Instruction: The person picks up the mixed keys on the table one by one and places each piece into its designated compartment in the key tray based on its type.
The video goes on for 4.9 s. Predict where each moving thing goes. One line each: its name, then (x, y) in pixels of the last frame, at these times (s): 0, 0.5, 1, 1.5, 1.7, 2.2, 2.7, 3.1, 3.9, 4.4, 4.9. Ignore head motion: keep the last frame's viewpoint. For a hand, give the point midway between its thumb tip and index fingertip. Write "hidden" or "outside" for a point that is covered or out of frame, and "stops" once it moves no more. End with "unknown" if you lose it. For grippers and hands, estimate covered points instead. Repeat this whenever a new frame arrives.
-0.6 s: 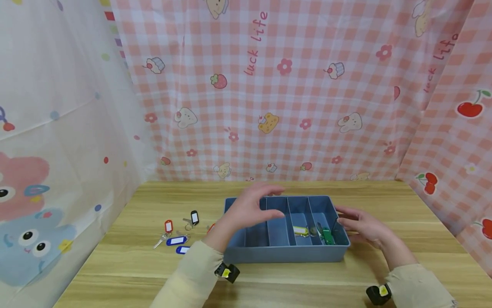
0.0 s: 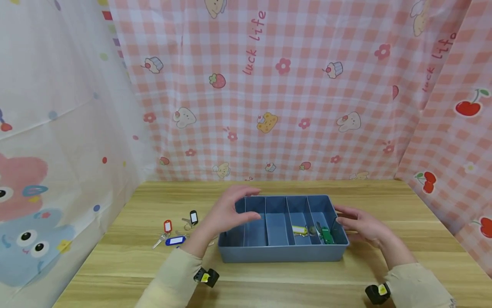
left hand: (259, 202) (237, 199) (214, 201) (195, 207) (190, 210) (182, 215) (177, 222) (174, 224) (172, 227) stops

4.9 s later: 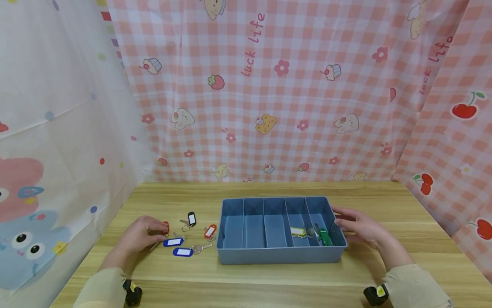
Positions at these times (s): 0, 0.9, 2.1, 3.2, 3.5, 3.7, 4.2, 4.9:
key with red tag: (166, 228) (166, 227) (171, 227) (172, 217) (174, 215) (178, 213) (190, 209) (206, 205)
left hand: (170, 230) (170, 229) (169, 220) (168, 211) (171, 209) (175, 208) (185, 204) (200, 200)

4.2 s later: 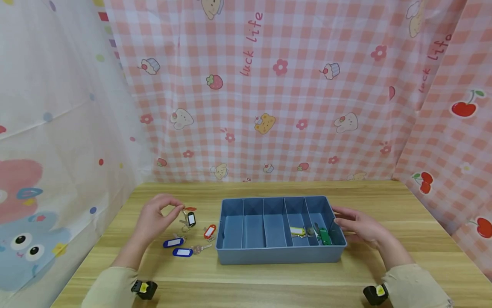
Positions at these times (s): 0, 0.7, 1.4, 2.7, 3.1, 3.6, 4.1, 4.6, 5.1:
key with red tag: (189, 210) (205, 206) (222, 202) (257, 203) (268, 207) (276, 210) stops
left hand: (184, 205) (200, 201) (215, 196) (252, 196) (260, 199) (270, 202) (273, 202) (274, 201) (274, 198)

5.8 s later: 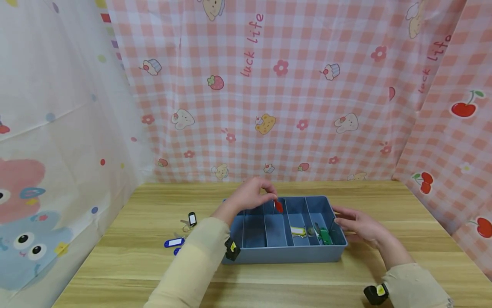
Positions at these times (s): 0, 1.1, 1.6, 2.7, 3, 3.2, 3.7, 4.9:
key with red tag: (278, 206) (275, 230) stops
left hand: (275, 196) (274, 193) (271, 194) (240, 195) (230, 195) (225, 195) (215, 200) (213, 224)

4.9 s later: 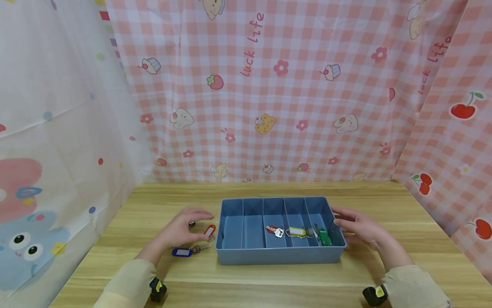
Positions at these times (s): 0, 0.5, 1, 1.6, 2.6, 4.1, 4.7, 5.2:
left hand: (212, 224) (211, 228) (211, 231) (211, 232) (211, 234) (211, 235) (210, 229) (207, 222)

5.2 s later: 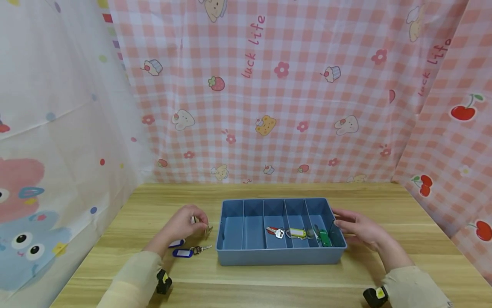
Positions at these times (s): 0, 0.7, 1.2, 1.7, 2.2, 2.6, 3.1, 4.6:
key with red tag: (207, 230) (208, 222) (209, 209) (213, 207) (226, 208) (237, 210) (250, 215) (277, 224)
left hand: (208, 223) (207, 210) (207, 199) (212, 194) (224, 195) (236, 198) (250, 201) (277, 213)

